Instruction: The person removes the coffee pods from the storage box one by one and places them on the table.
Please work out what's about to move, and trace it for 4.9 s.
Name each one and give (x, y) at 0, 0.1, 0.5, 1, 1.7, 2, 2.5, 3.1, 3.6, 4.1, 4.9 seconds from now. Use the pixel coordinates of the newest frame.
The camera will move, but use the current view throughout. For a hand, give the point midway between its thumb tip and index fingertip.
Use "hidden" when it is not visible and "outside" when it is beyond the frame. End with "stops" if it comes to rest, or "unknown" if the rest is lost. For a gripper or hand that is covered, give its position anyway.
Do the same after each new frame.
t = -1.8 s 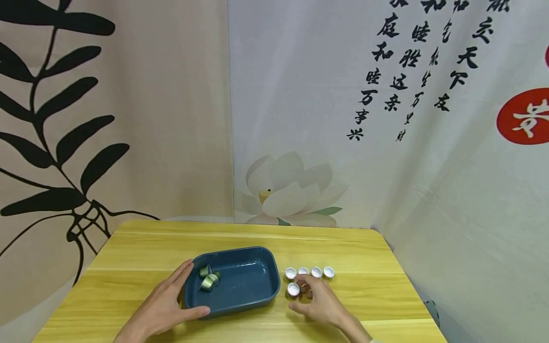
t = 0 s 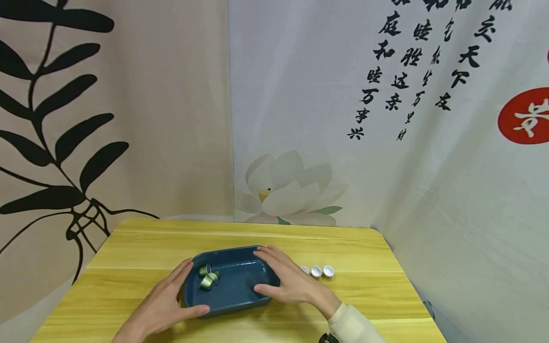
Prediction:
green coffee pod with white lid: (214, 276) (214, 276) (214, 276) (214, 276) (214, 276) (214, 277) (219, 281) (222, 282) (225, 277) (226, 275) (236, 273)
right hand: (248, 268) (244, 268) (230, 270) (217, 275) (208, 280) (207, 283) (211, 284) (214, 284) (217, 277) (219, 275) (228, 274)

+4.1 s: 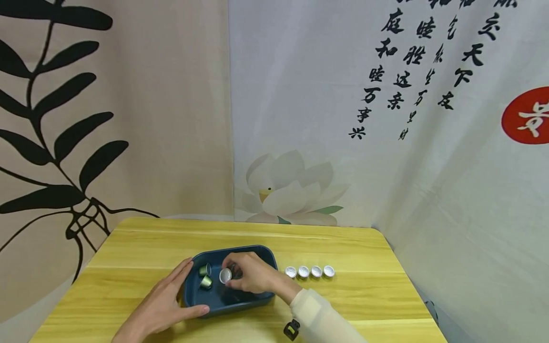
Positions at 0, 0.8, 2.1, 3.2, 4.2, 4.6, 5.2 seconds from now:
green coffee pod with white lid: (226, 275) (236, 273) (258, 275) (297, 275) (312, 279) (310, 283) (309, 287)
right hand: (219, 275) (228, 274) (251, 277) (289, 276) (303, 280) (302, 284) (301, 289)

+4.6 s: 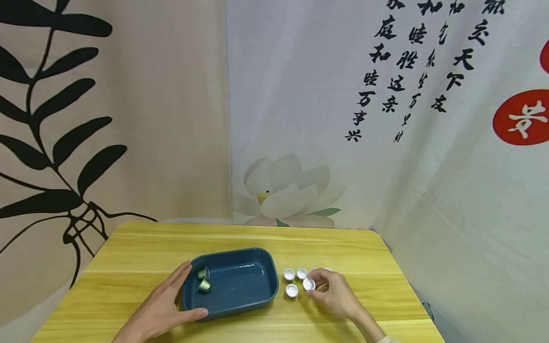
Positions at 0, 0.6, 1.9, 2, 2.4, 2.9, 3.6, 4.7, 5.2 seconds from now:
right hand: (301, 286) (300, 291) (298, 291) (297, 291) (297, 292) (297, 291) (302, 285) (275, 273) (250, 272)

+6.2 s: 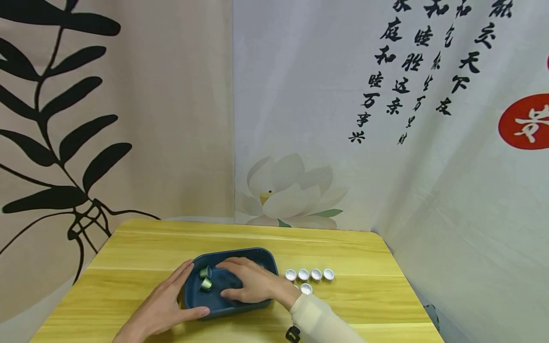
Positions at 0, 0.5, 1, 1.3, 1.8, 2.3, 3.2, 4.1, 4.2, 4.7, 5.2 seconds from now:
green coffee pod with white lid: (206, 285) (206, 285) (206, 285) (208, 286) (214, 289) (218, 287) (230, 273) (265, 269) (270, 268) (291, 265) (308, 268)
right hand: (213, 278) (204, 283) (199, 286) (201, 288) (206, 291) (211, 290) (223, 274) (255, 270) (260, 270) (280, 266) (298, 268)

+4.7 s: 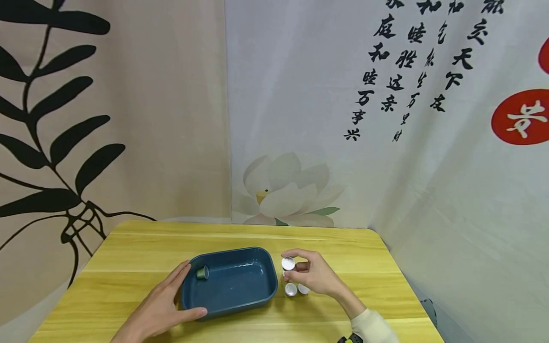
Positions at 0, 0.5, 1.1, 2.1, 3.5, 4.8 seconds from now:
green coffee pod with white lid: (288, 264) (305, 266) (319, 275) (320, 282) (318, 286) (317, 286)
right hand: (277, 265) (295, 266) (311, 275) (312, 283) (310, 288) (313, 284)

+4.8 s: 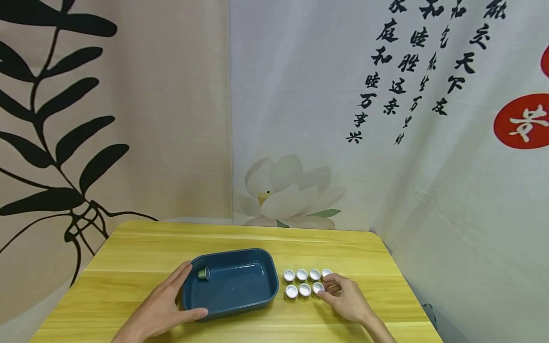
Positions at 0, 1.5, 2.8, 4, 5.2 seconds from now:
green coffee pod with white lid: (203, 273) (203, 273) (203, 273) (202, 275) (214, 285)
right hand: (314, 286) (280, 266) (218, 270) (196, 281) (206, 286)

